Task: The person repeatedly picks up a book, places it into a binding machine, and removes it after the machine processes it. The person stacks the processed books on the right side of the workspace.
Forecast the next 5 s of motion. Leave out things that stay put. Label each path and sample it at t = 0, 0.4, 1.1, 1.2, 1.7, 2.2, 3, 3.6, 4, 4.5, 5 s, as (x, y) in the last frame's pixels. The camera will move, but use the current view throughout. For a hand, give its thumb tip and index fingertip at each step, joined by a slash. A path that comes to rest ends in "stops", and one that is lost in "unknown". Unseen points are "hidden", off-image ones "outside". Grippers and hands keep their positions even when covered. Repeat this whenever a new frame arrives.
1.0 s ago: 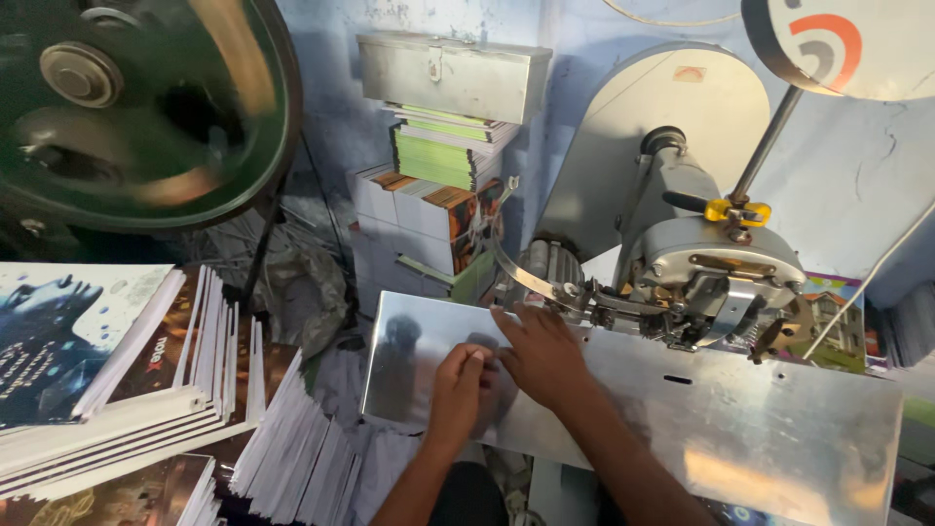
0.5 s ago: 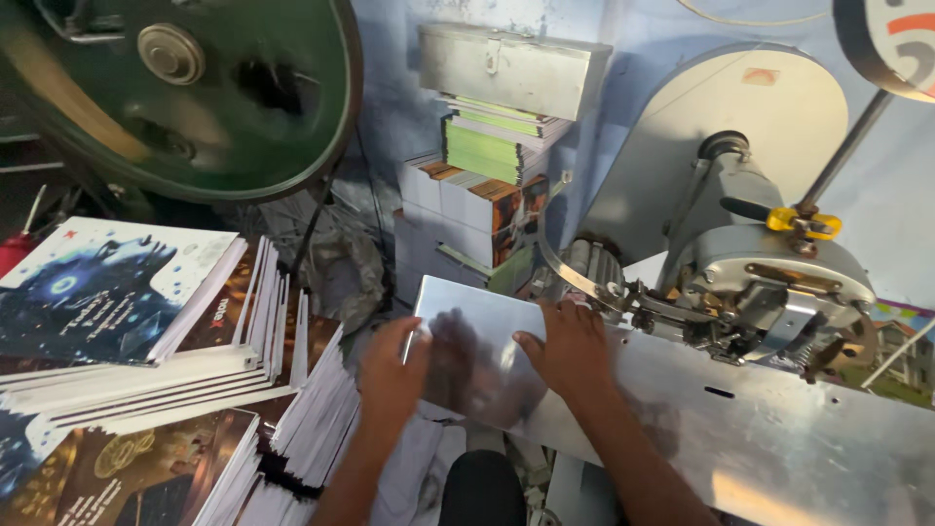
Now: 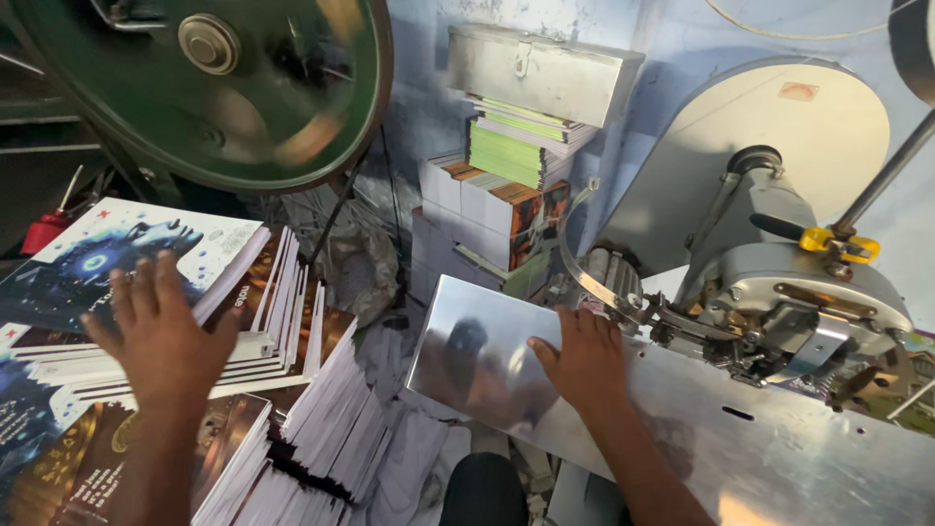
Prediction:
bundle of notebooks with blue face cover: (129, 266) (142, 268) (204, 291) (209, 293) (252, 314) (305, 318) (461, 344) (485, 346) (479, 347) (462, 334) (421, 315)
left hand: (237, 312)/(165, 260) (224, 329)/(188, 299) (269, 363)/(278, 320) (277, 367)/(287, 322) (326, 384)/(323, 333) (373, 414)/(371, 367) (451, 296)/(451, 258) (474, 299)/(466, 267) (408, 283)/(399, 259) (373, 357)/(377, 334) (343, 363)/(350, 339)
right hand: (532, 341)/(560, 309) (533, 341)/(561, 305) (537, 332)/(561, 296) (525, 328)/(543, 292) (374, 328)/(358, 346) (409, 353)/(401, 336) (555, 383)/(541, 359) (571, 391)/(559, 371) (570, 391)/(558, 369) (558, 376)/(546, 355) (543, 358)/(549, 317)

